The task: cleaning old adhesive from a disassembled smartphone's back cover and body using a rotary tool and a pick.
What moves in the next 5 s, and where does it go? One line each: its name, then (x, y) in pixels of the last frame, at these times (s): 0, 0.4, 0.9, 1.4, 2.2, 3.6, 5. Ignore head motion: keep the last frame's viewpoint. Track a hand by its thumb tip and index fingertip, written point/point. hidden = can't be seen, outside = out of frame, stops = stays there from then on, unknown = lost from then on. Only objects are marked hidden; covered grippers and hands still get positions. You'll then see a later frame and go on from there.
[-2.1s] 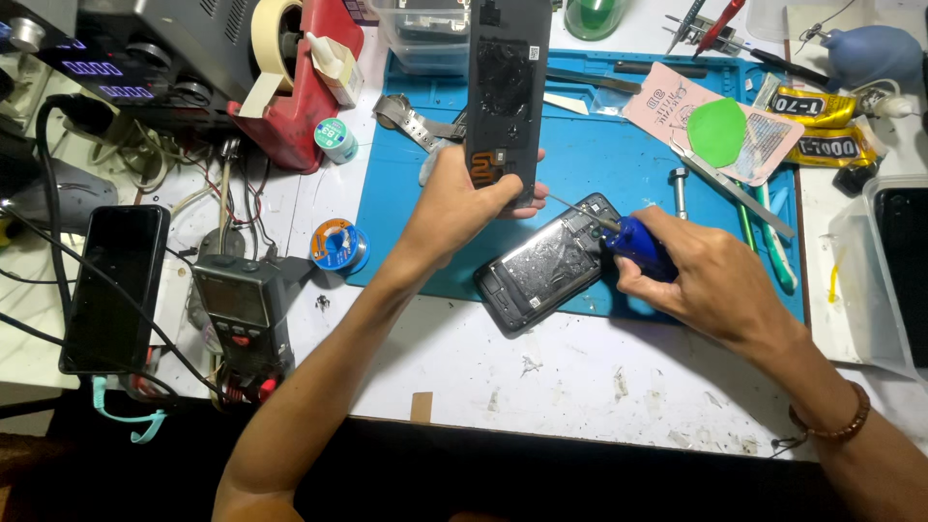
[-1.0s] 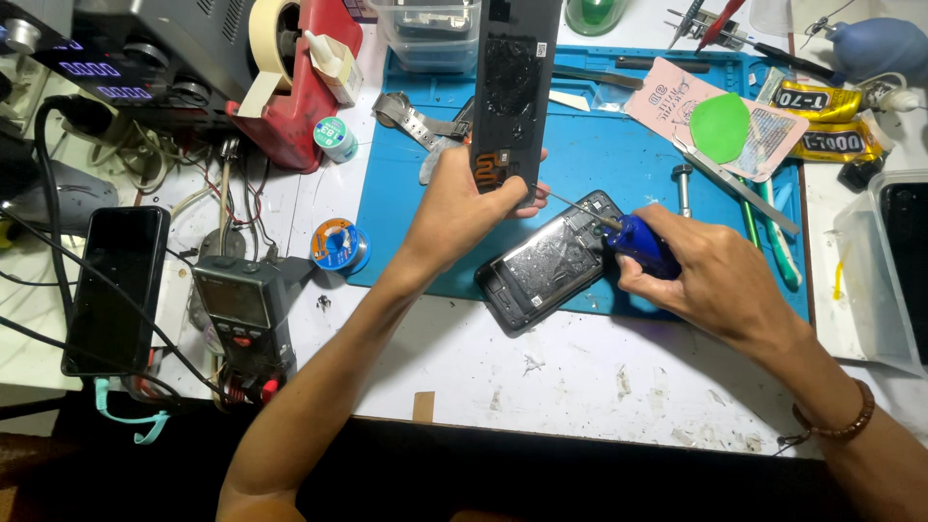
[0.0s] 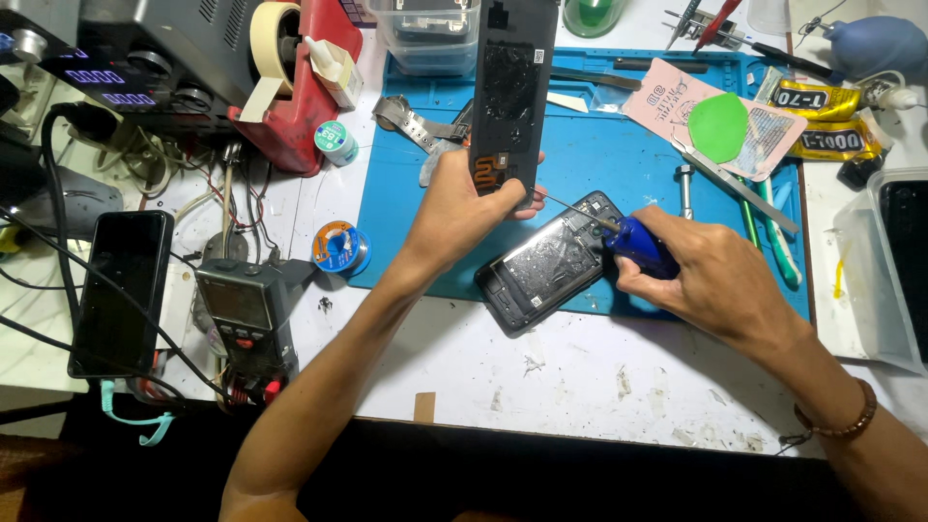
black phone panel with orange flex cable: (510, 96) (511, 95) (511, 98) (511, 97) (508, 96) (594, 181) (591, 180)
blue rotary tool: (644, 248) (644, 249) (644, 250) (644, 251) (646, 251) (656, 263) (655, 273)
left hand: (520, 183)/(543, 164) (523, 180)/(540, 161) (522, 185)/(543, 163) (520, 183)/(542, 164) (521, 181)/(542, 161) (597, 253)/(610, 255) (600, 248)/(617, 265)
right hand: (618, 270)/(638, 240) (616, 272)/(638, 243) (619, 270)/(643, 246) (617, 273)/(644, 252) (619, 270)/(648, 248) (606, 246)/(624, 230) (612, 252)/(630, 230)

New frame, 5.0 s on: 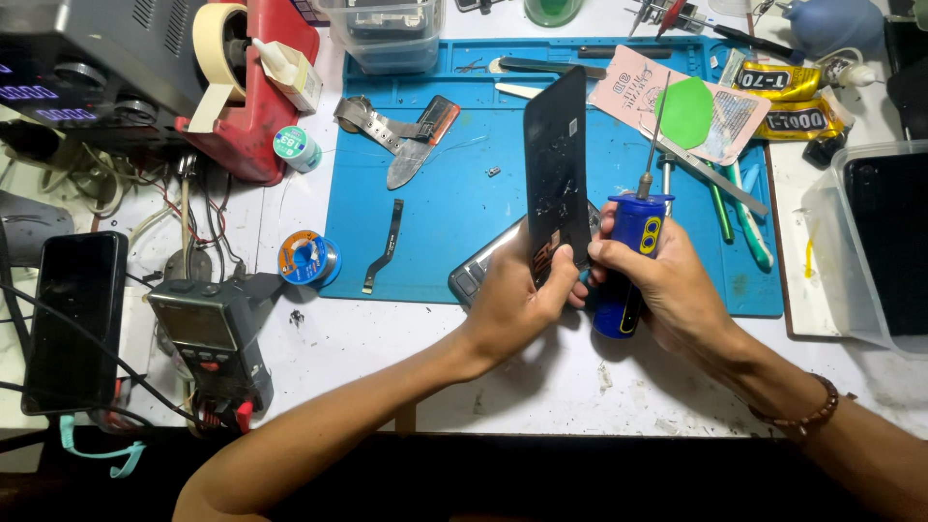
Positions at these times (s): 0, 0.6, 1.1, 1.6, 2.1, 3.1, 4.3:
black phone panel with orange flex cable: (557, 174) (485, 128) (453, 91) (463, 99) stops
blue rotary tool: (628, 264) (658, 256) (640, 231) (635, 237) stops
left hand: (569, 243)/(588, 259) (517, 191)/(543, 204) (480, 168)/(511, 131) (485, 170)/(516, 141) stops
right hand: (583, 245)/(601, 221) (626, 218)/(614, 225) (616, 255)/(617, 203) (612, 262)/(614, 213) (612, 260)/(617, 222) (616, 263)/(615, 220) (612, 264)/(617, 228)

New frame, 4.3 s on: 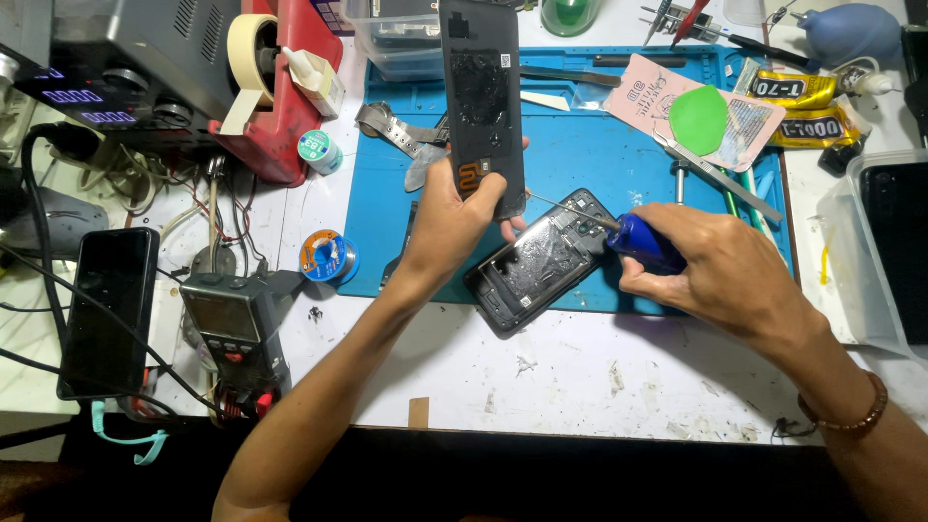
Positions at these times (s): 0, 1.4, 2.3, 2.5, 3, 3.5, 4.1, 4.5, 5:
black phone panel with orange flex cable: (483, 110) (458, 113) (450, 152) (447, 154) stops
left hand: (500, 177)/(531, 147) (505, 171)/(519, 131) (509, 173)/(508, 143) (507, 170)/(504, 141) (503, 173)/(508, 154) (503, 175)/(505, 156) (501, 173)/(504, 153) (508, 181)/(509, 160) (502, 176)/(504, 155)
right hand: (625, 267)/(631, 232) (613, 265)/(626, 234) (610, 256)/(621, 221) (608, 255)/(623, 218) (607, 258)/(620, 222) stops

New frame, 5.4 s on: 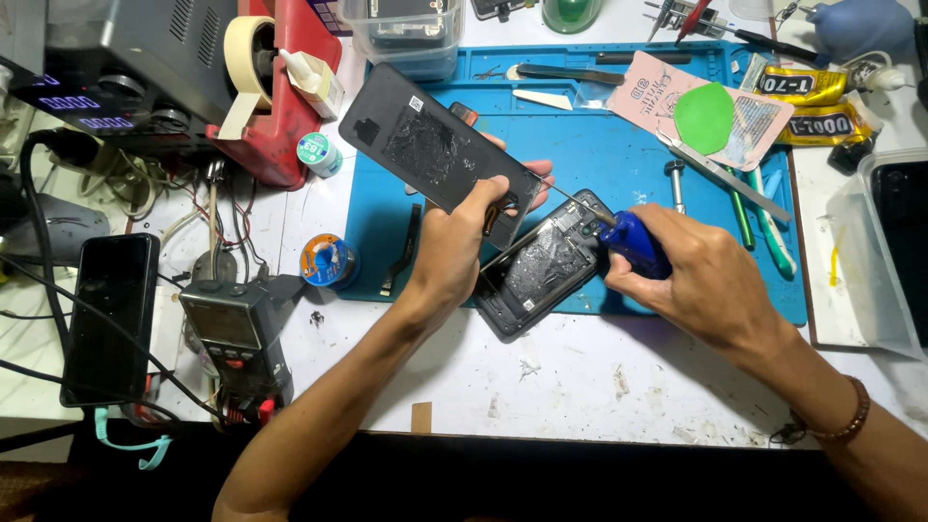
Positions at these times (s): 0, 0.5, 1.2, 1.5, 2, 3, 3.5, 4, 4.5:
black phone panel with orange flex cable: (442, 154) (439, 151) (426, 146) (425, 139) (427, 138) (413, 137) (393, 153) (397, 170) (387, 169)
blue rotary tool: (637, 244) (637, 243) (636, 246) (632, 250) (633, 251) (620, 266) (625, 264) (620, 271) (619, 270)
left hand: (503, 175)/(505, 152) (501, 170)/(503, 147) (493, 165)/(494, 143) (491, 158)/(490, 131) (496, 160)/(494, 134) (490, 146)/(476, 104) (480, 139)/(456, 99) (484, 144)/(464, 110) (473, 137)/(448, 105)
right hand: (613, 261)/(622, 226) (614, 261)/(624, 230) (613, 266)/(622, 237) (610, 270)/(617, 237) (612, 271)/(622, 243) (596, 288)/(593, 231) (597, 287)/(604, 237) (596, 295)/(600, 245) (595, 293)/(593, 239)

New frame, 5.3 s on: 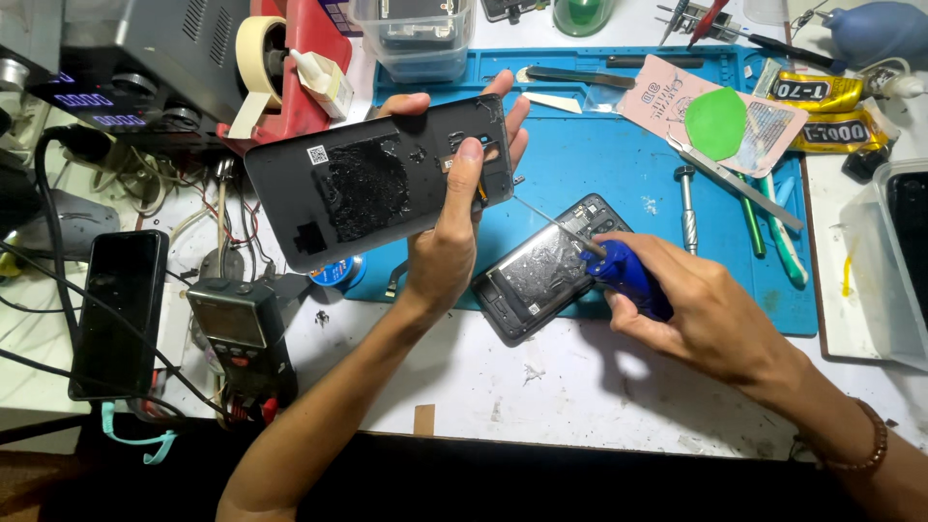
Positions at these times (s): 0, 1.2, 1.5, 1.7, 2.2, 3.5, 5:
black phone panel with orange flex cable: (383, 180) (465, 258) (475, 275) (474, 279) (448, 307) (474, 223) (479, 223)
blue rotary tool: (631, 278) (686, 275) (696, 266) (681, 257) (690, 236) (656, 231) (663, 246)
left hand: (470, 141)/(441, 112) (592, 244)/(622, 230) (517, 247)/(500, 182) (500, 251)/(496, 198) (506, 260)/(514, 211) (480, 123)/(556, 149) (484, 132)/(571, 166)
right hand: (612, 301)/(599, 245) (635, 240)/(644, 225) (660, 220)/(651, 214) (667, 236)/(636, 210) (680, 217)/(662, 178) (634, 249)/(644, 202) (646, 264)/(650, 222)

